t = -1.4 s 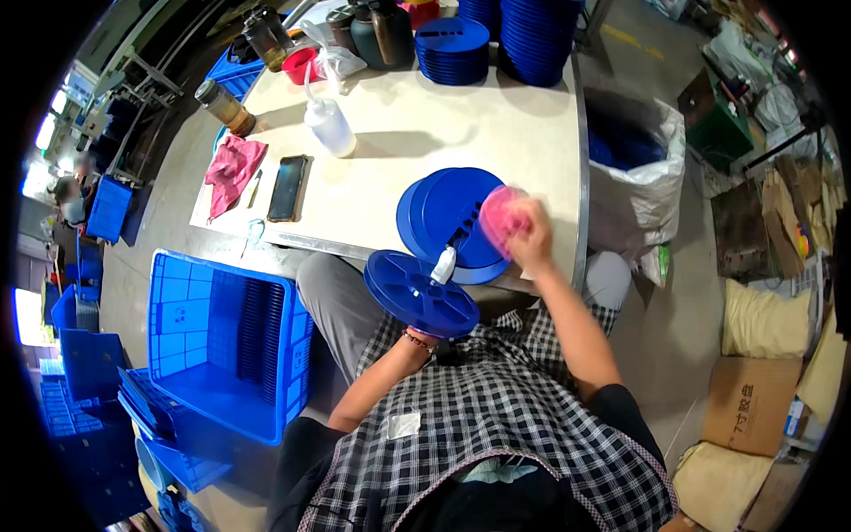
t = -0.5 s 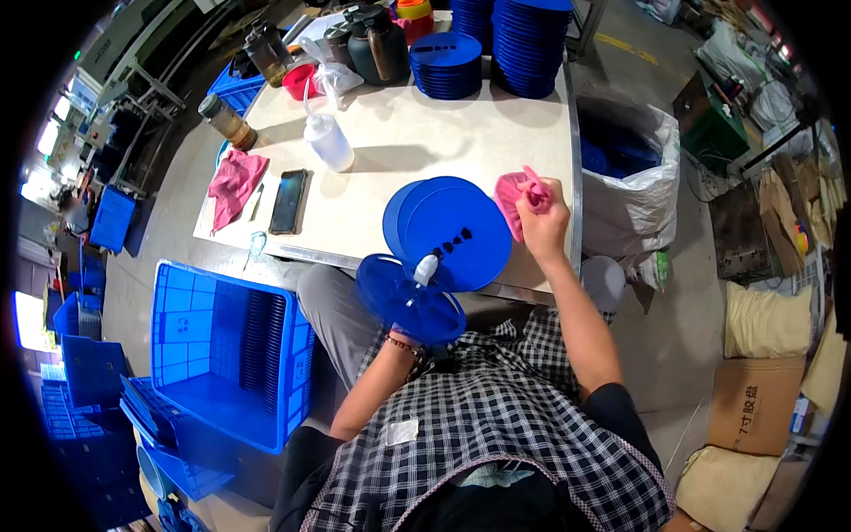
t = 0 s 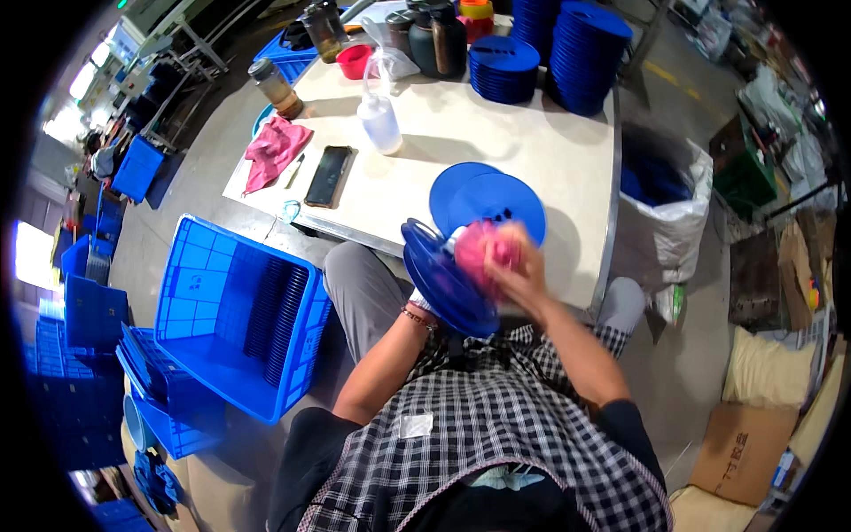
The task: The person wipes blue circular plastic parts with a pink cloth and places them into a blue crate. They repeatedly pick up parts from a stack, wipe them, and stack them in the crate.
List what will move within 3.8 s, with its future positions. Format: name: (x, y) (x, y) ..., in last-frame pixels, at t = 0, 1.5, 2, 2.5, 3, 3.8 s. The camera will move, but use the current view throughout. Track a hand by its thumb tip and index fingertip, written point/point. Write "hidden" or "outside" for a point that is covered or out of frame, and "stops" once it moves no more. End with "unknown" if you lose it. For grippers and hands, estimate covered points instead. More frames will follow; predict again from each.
pink cloth wiping pad: (484, 255) (486, 275) (524, 193) (560, 211) (484, 245) (432, 303)
bunch of blue plastic reels: (445, 282) (431, 302) (448, 303) (442, 302) (444, 297) (462, 310)
blue plastic reel: (497, 217) (497, 217) (508, 240) (501, 239) (450, 282) hidden
left hand: (451, 257)/(458, 249) (481, 302)/(491, 281) (480, 297)/(490, 278) (469, 269)/(471, 259) (459, 269)/(461, 257) (468, 276)/(474, 266)
right hand: (474, 250)/(484, 236) (478, 291)/(490, 283) (520, 196)/(530, 189) (560, 208)/(576, 201) (480, 252)/(491, 242) (441, 309)/(441, 300)

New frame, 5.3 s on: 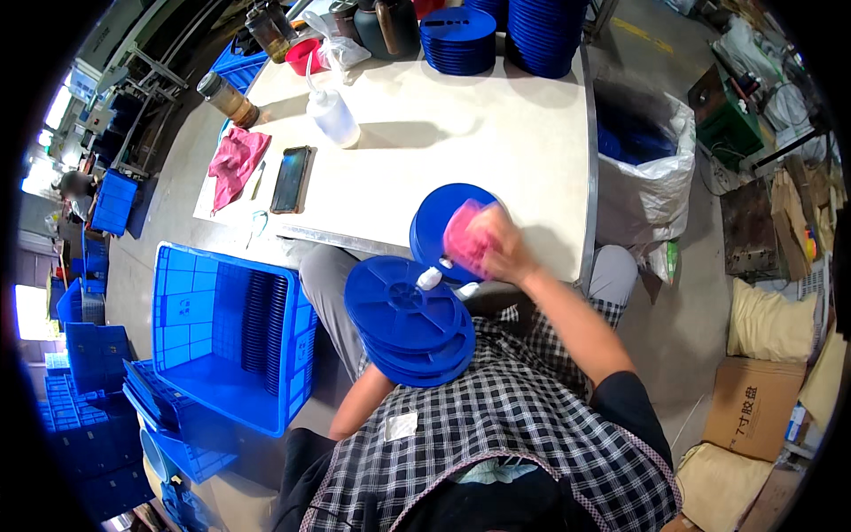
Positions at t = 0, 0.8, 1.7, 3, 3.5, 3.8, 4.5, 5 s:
pink cloth wiping pad: (467, 235) (498, 187) (529, 236) (439, 234) (481, 208) (471, 202) (521, 232) (458, 221)
bunch of blue plastic reels: (410, 321) (409, 299) (414, 302) (429, 313) (416, 320) (419, 312) (427, 317) (413, 319)
blue plastic reel: (460, 229) (495, 216) (463, 241) (437, 300) hidden hidden hidden hidden
blue plastic reel: hidden (444, 212) (444, 212) (444, 212) (453, 254) (439, 252) (448, 240) (458, 256)
left hand: (414, 285)/(436, 273) (402, 271)/(434, 260) (424, 270)/(429, 260) (436, 278)/(446, 261) (412, 296)/(429, 279) (416, 292)/(435, 275) (425, 289)/(442, 270) (425, 296)/(439, 279)
right hand: (470, 234)/(482, 226) (501, 184)/(509, 169) (528, 227)/(536, 218) (441, 244)/(447, 227) (482, 210)/(490, 191) (462, 213)/(470, 198) (511, 252)/(517, 244) (462, 217)/(472, 213)

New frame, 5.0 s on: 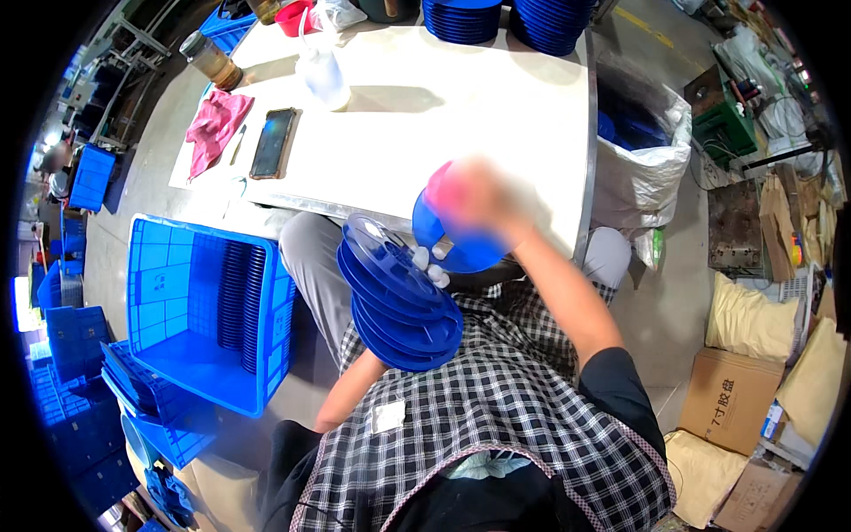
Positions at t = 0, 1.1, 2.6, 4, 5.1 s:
pink cloth wiping pad: (449, 193) (453, 298) (478, 173) (489, 185) (489, 166)
bunch of blue plastic reels: (399, 295) (424, 276) (198, 293) (233, 336) (236, 349)
blue plastic reel: (460, 229) (428, 254) hidden hidden hidden
left hand: (412, 271)/(428, 253) (421, 257)/(430, 234) (183, 306)/(175, 298) (200, 328)/(197, 334) (220, 341)/(224, 353)
right hand: (454, 189)/(465, 185) (447, 271)/(460, 261) (478, 160)/(478, 153) (491, 173)/(498, 168) (490, 153)/(491, 143)

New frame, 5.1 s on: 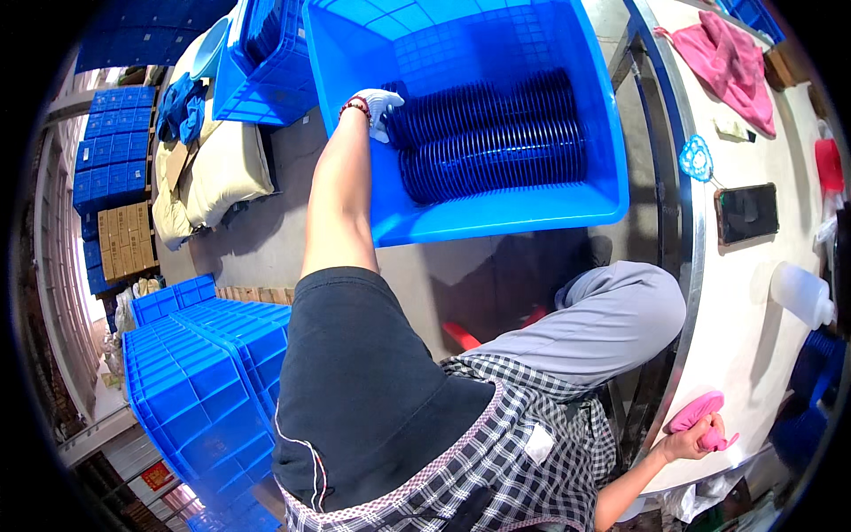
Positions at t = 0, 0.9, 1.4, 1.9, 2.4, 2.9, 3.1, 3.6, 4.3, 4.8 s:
pink cloth wiping pad: (698, 416) (702, 417) (704, 417) (707, 422) (710, 413) (707, 412) (709, 408) (703, 398) (683, 414) (687, 401)
bunch of blue plastic reels: (406, 122) (405, 123) (412, 124) (415, 124) (416, 127) (425, 119) (416, 120) (435, 157) hidden hidden
left hand: (404, 101)/(390, 106) (380, 85)/(378, 84) (397, 89)/(402, 81) (396, 96)/(396, 95) (409, 107)/(406, 109) (410, 122)/(405, 121) (411, 126)/(409, 132) (570, 275)/(583, 267) (832, 307)/(832, 294) unknown
right hand: (709, 418)/(716, 417) (716, 415)/(719, 414) (717, 416)/(720, 415) (723, 415)/(726, 416) (724, 413)/(728, 414) (721, 413)/(726, 413) (718, 412)/(725, 412) (712, 400)/(723, 402) (687, 416)/(693, 406) (695, 403)/(703, 393)

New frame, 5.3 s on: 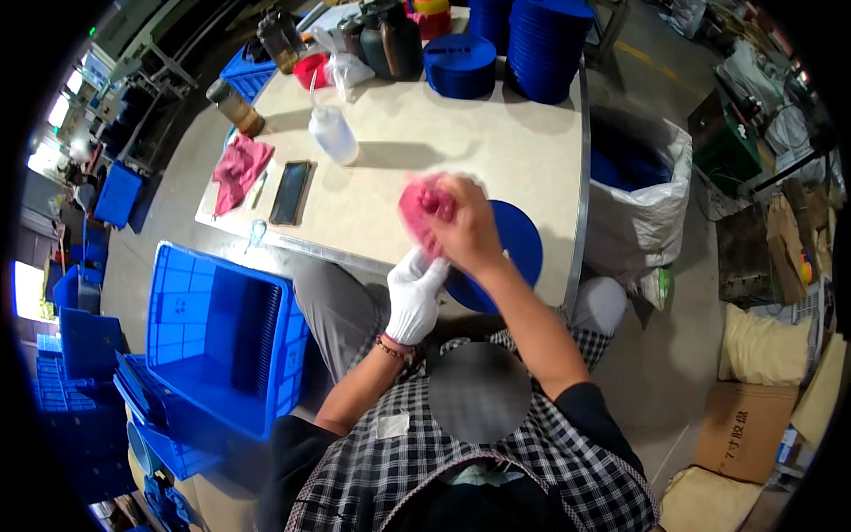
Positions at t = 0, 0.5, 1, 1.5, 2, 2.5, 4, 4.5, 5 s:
pink cloth wiping pad: (427, 210) (476, 233) (457, 315) (437, 226) (484, 269) (396, 345) (400, 205) stops
blue plastic reel: (497, 255) (458, 270) (465, 273) (464, 276) (426, 286) (418, 296) (293, 289) (246, 302) (240, 351)
left hand: (441, 256)/(440, 239) (433, 294)/(435, 281) (442, 306)/(447, 308) (436, 298)/(442, 290) (424, 298)/(432, 292) (421, 312)/(442, 306) (277, 342)/(277, 347) (270, 346)/(261, 356) (269, 327)/(268, 337)
right hand: (445, 202)/(455, 189) (473, 234)/(482, 224) (461, 311)/(480, 304) (435, 227)/(448, 216) (481, 253)/(484, 249) (400, 323)/(402, 317) (288, 281)/(287, 272) (241, 293)/(240, 284) (236, 346)/(235, 335)

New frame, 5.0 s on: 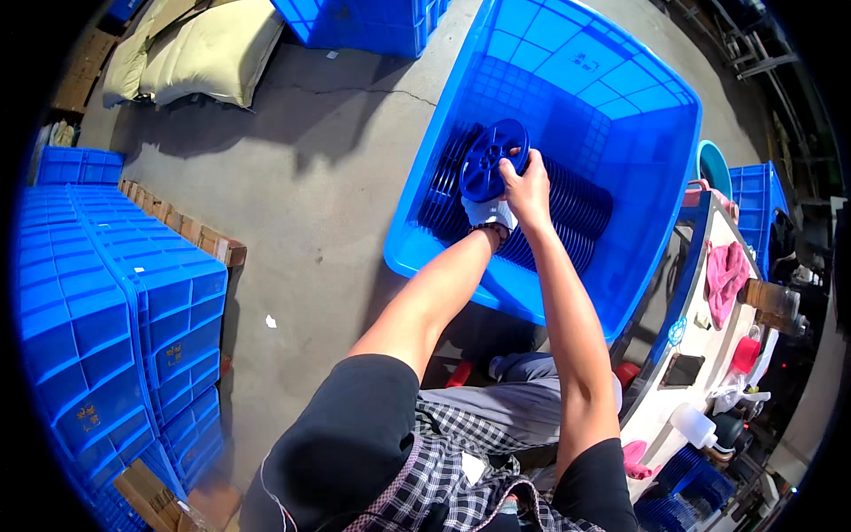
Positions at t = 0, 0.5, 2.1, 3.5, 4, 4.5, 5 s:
pink cloth wiping pad: (636, 459) (636, 459) (636, 459) (636, 459) (627, 466) (625, 467) (592, 531)
blue plastic reel: (495, 161) (466, 165) hidden hidden hidden hidden hidden
left hand: (507, 180)/(489, 167) (507, 194)/(479, 173) (502, 130)/(486, 121) (533, 400)/(542, 388) (548, 439)/(570, 439) (546, 441)/(567, 443) (644, 480)/(659, 472)
right hand: (505, 160)/(517, 154) (515, 185)/(525, 175) (583, 399)/(591, 392) (600, 476)/(615, 486) (606, 448)/(628, 453) (621, 446)/(628, 448) (586, 515)/(589, 506)

